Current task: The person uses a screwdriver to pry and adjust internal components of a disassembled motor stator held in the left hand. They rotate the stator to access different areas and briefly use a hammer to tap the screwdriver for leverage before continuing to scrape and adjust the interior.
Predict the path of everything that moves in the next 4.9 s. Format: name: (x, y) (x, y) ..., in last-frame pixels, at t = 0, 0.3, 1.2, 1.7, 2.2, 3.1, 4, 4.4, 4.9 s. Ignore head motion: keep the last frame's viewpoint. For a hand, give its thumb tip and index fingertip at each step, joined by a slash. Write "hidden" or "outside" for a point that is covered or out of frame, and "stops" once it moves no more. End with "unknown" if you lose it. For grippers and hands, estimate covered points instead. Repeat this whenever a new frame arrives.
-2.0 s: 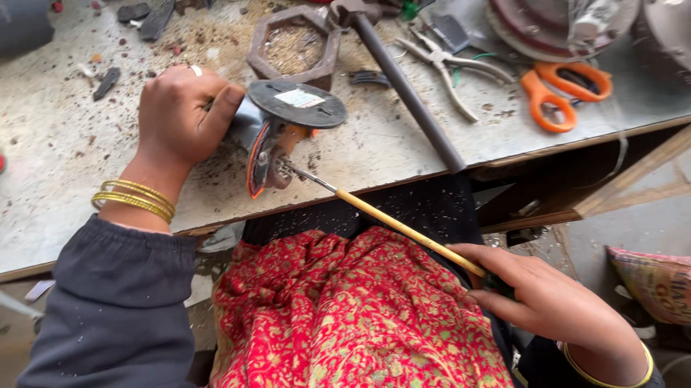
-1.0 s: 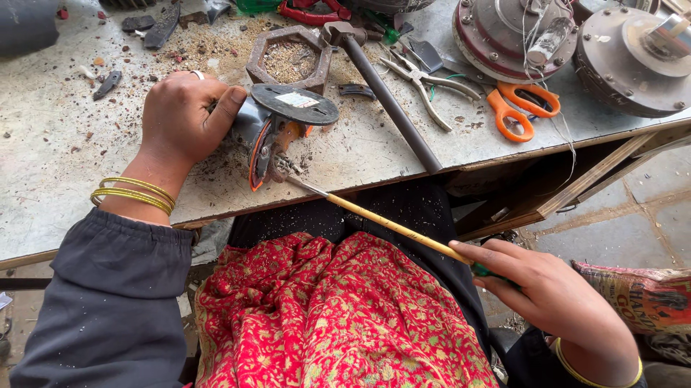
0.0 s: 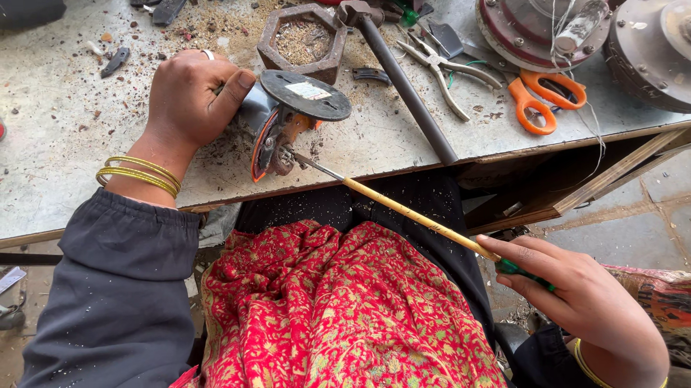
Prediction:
motor stator assembly with black disc and coil: (279, 119) (285, 118) (283, 125) (292, 111) (289, 109) (270, 114) (267, 112) (260, 104) (258, 82)
long yellow screwdriver with green handle: (426, 222) (427, 220) (419, 235) (412, 234) (385, 243) (388, 238) (390, 231) (380, 223) (362, 217)
left hand: (254, 75)/(236, 94) (253, 76)/(241, 90) (253, 85)/(234, 101) (252, 72)/(239, 86) (259, 96)/(246, 75) (254, 142)/(255, 66) (263, 145)/(243, 69) (262, 145)/(224, 66) (266, 132)/(220, 57)
right hand: (503, 282)/(481, 234) (508, 286)/(487, 237) (498, 284)/(470, 246) (475, 300)/(456, 251) (441, 310)/(426, 267) (449, 295)/(430, 261) (454, 289)/(434, 252) (437, 288)/(424, 251) (409, 294)/(401, 257)

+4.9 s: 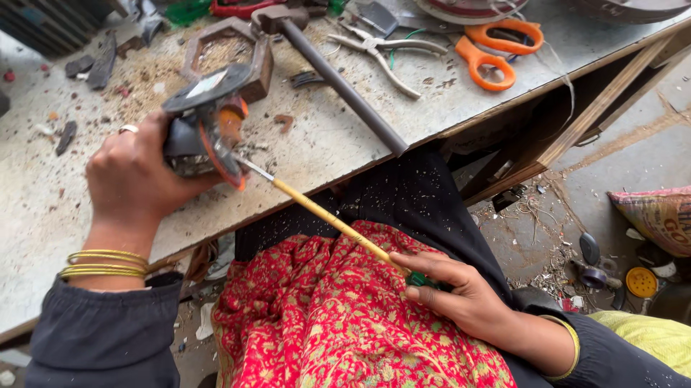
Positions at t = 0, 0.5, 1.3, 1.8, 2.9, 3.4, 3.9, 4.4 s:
motor stator assembly with black disc and coil: (205, 129) (211, 118) (215, 153) (216, 170) (231, 167) (212, 138) (209, 96) (194, 82)
long yellow screwdriver with green handle: (345, 228) (337, 237) (381, 247) (402, 259) (394, 237) (381, 228) (373, 192) (327, 198)
left hand: (229, 173)/(161, 119) (237, 158)/(167, 108) (221, 185)/(180, 122) (217, 187)/(191, 137) (178, 181)/(176, 154) (145, 147)/(163, 116) (236, 164)/(183, 94) (221, 138)/(166, 90)
right hand: (410, 295)/(394, 257) (377, 313)/(367, 264) (444, 302)/(410, 244) (476, 313)/(446, 267) (464, 287)/(434, 241) (453, 289)/(427, 239) (433, 255)/(415, 209) (365, 266)/(354, 220)

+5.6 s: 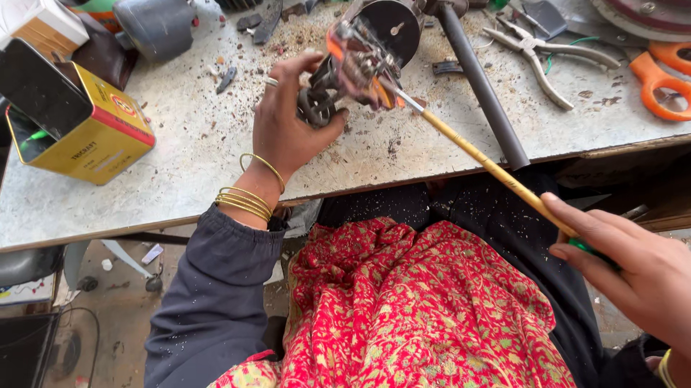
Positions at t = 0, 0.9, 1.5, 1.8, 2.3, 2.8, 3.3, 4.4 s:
motor stator assembly with black disc and coil: (356, 63) (352, 70) (352, 75) (357, 76) (366, 90) (370, 85) (378, 124) (266, 76)
long yellow screwdriver with green handle: (502, 176) (519, 172) (498, 188) (497, 189) (512, 189) (514, 171) (542, 180) (444, 139)
left hand: (344, 110)/(316, 57) (352, 113)/(311, 77) (351, 109)/(315, 87) (360, 124)/(316, 87) (352, 140)/(327, 102) (366, 139)/(330, 95) (361, 165)/(335, 126) (284, 127)/(272, 105)
right hand: (551, 254)/(549, 193) (584, 246)/(557, 196) (570, 258)/(538, 210) (562, 264)/(540, 211) (587, 274)/(556, 211) (582, 228)/(555, 183) (573, 198)/(587, 196) (488, 167)/(463, 143)

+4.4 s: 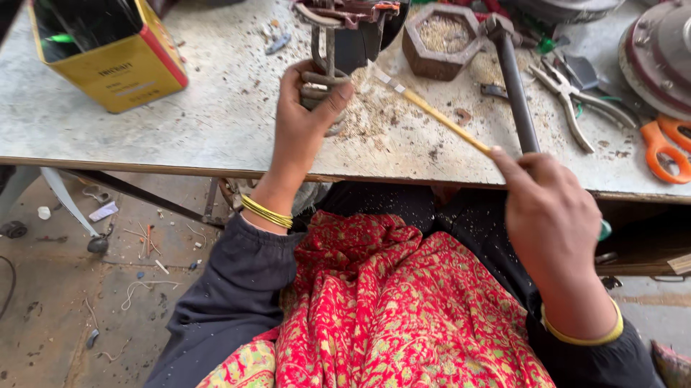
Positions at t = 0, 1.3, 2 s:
motor stator assembly with black disc and coil: (340, 38) (419, 75) (430, 75)
long yellow screwdriver with green handle: (480, 148) (435, 111) (435, 111)
left hand: (346, 92)/(327, 70) (401, 127)/(391, 104) (396, 124)/(392, 102)
right hand: (514, 182)/(499, 155) (422, 100)/(422, 85) (429, 111)/(434, 101)

